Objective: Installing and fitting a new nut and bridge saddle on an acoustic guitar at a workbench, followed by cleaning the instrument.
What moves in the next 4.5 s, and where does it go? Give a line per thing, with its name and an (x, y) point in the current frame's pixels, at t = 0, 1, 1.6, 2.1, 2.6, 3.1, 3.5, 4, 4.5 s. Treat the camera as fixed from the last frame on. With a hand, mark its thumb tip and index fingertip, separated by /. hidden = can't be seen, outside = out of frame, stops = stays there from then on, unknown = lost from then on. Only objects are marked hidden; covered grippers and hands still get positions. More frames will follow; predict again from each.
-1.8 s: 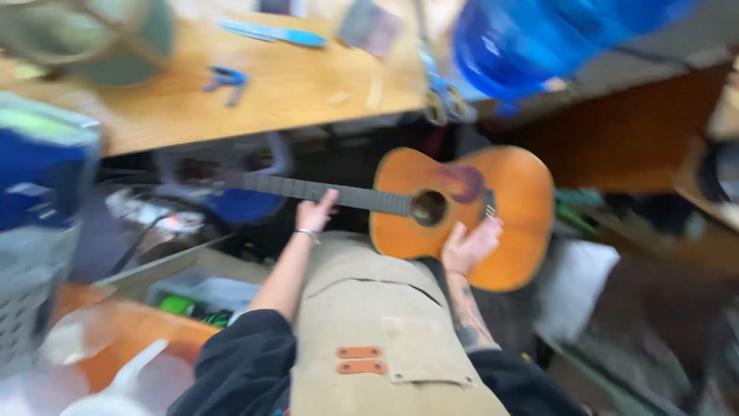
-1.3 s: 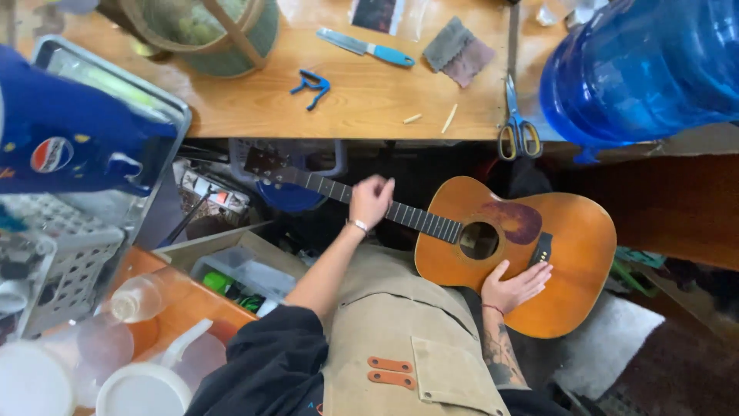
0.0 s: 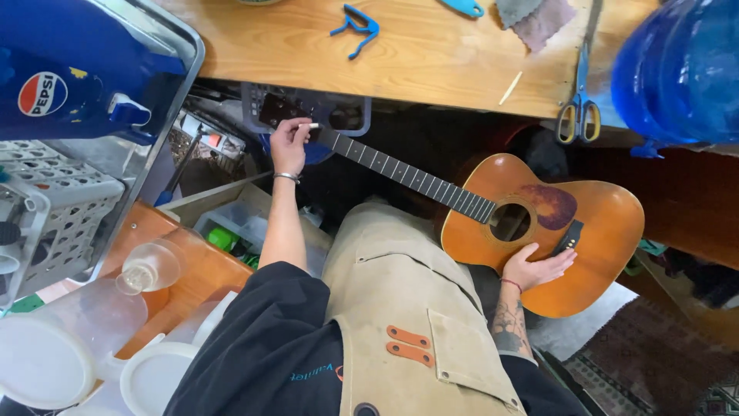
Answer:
left hand: (306, 124)/(308, 120) (319, 129)/(314, 131) (319, 126)/(316, 127) (313, 130)/(319, 121) (311, 129)/(311, 120) (310, 134)/(309, 129) (316, 140)/(314, 130) stops

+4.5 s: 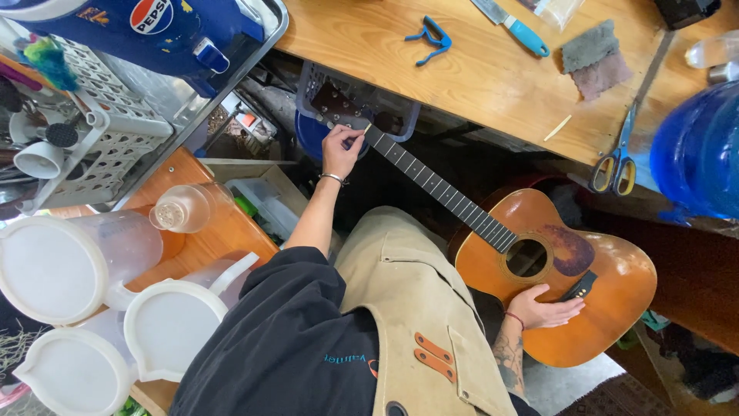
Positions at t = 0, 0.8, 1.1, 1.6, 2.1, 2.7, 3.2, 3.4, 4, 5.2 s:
short cream guitar nut: (365, 129) (360, 128) (352, 127) (358, 118) (364, 125) (365, 128) (363, 127) (361, 127) (359, 125) (490, 200)
left hand: (363, 136)/(364, 131) (354, 129)/(355, 124) (348, 124)/(349, 117) (359, 122)/(363, 112) (366, 126)/(365, 119) (364, 134)/(366, 120) (362, 133)/(370, 120) (361, 131)/(365, 120) (357, 126)/(356, 109) (486, 201)/(485, 193)

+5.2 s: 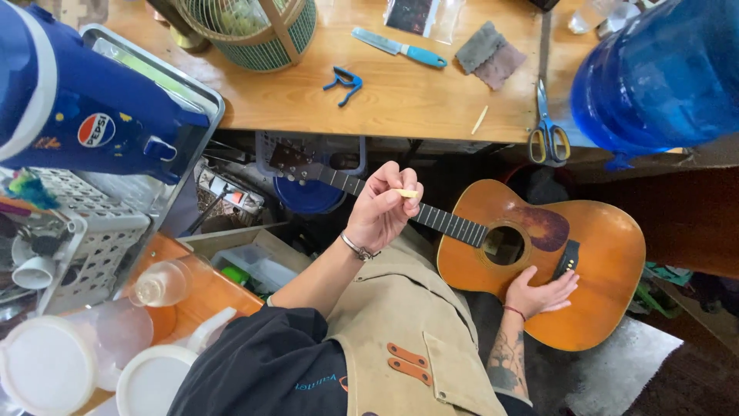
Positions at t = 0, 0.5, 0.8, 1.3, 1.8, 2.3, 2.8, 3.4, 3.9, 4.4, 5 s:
acoustic guitar: (482, 236) (476, 218) (476, 218) (476, 218) (480, 229) (486, 221) (487, 216) stops
short cream guitar nut: (404, 193) (392, 168) (356, 136) (347, 156) (334, 169) (329, 171) stops
left hand: (400, 195)/(399, 188) (388, 166)/(376, 156) (340, 133)/(331, 129) (321, 151)/(320, 151) (320, 182)/(329, 192) (318, 172)/(330, 180) (317, 168)/(330, 176) (319, 169)/(328, 177) stops
right hand: (532, 269)/(574, 270) (420, 184)/(420, 171) (377, 137)/(379, 132) (351, 150)/(347, 146) (335, 164)/(335, 159) (329, 163)/(329, 161) (322, 161)/(322, 160) (321, 165)/(323, 161) stops

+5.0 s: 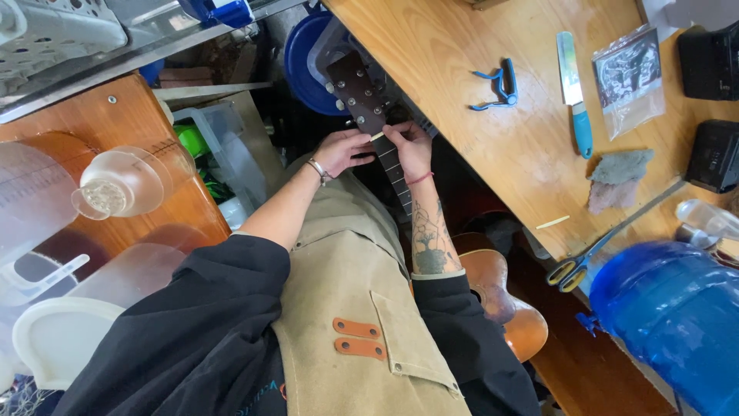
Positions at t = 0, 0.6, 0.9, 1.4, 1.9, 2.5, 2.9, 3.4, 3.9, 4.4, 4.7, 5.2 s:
acoustic guitar: (471, 277) (478, 275) (479, 276) (479, 278) (481, 277) (483, 277) (474, 276) (466, 278) (457, 282) stops
short cream guitar nut: (378, 135) (380, 136) (381, 134) (381, 135) (380, 136) (380, 136) (380, 138) (384, 133) (381, 135) (420, 160) (421, 170) (414, 165)
left hand: (373, 136)/(375, 135) (374, 138)/(376, 136) (375, 137)/(375, 134) (375, 137)/(374, 135) (375, 138)/(374, 135) (377, 137)/(373, 133) (386, 129)/(377, 129) (387, 127)/(380, 129) (386, 127)/(380, 132) (386, 132)/(379, 135) (392, 123)/(380, 130) (374, 132)/(373, 132)
right hand: (384, 127)/(389, 129) (385, 126)/(390, 128) (391, 127)/(393, 127) (391, 129)/(395, 128) (387, 129)/(396, 130) (384, 130)/(395, 130) (388, 129)/(391, 129) (388, 132)/(391, 127) (370, 145)/(390, 128) (407, 161)/(430, 152) (409, 171)/(431, 163) (402, 167)/(426, 157)

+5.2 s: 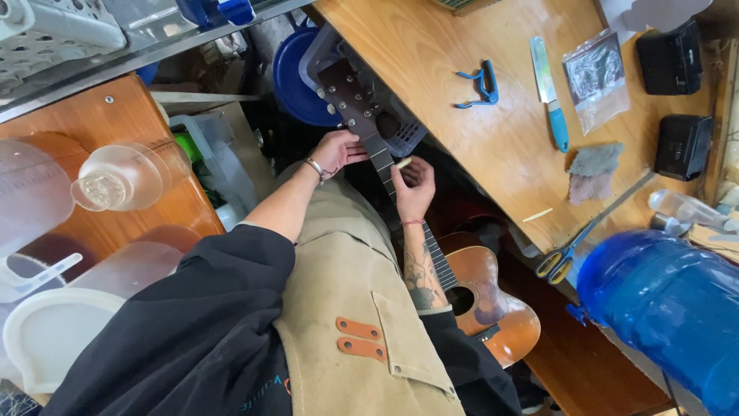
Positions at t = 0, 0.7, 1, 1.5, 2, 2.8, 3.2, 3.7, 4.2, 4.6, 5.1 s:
short cream guitar nut: (403, 163) (370, 133) stops
left hand: (363, 133)/(362, 134) (366, 127)/(366, 138) (372, 129)/(368, 138) (370, 129)/(364, 138) (356, 121)/(362, 135) (376, 127)/(368, 137) stops
right hand: (392, 165)/(414, 155) (358, 140)/(379, 127) stops

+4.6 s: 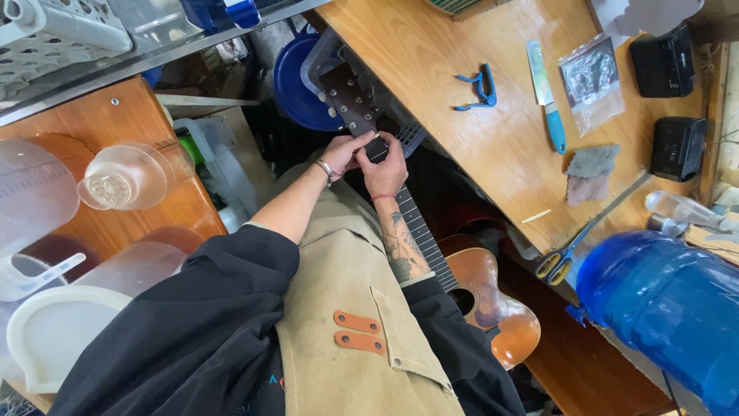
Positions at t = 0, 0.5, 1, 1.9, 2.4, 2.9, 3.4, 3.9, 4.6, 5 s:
left hand: (372, 134)/(362, 147) (375, 133)/(364, 148) (380, 134)/(368, 148) (381, 129)/(378, 135) (382, 125)/(375, 131) (378, 131)/(368, 138) (381, 134)/(361, 144) (379, 138)/(359, 149) (371, 134)/(356, 138) (365, 129)/(352, 134)
right hand: (361, 149)/(381, 131) (361, 149)/(381, 132) (362, 151)/(382, 132) (463, 254)/(478, 240) (460, 246)/(467, 239) (540, 233)/(542, 234) (526, 205)/(533, 211) stops

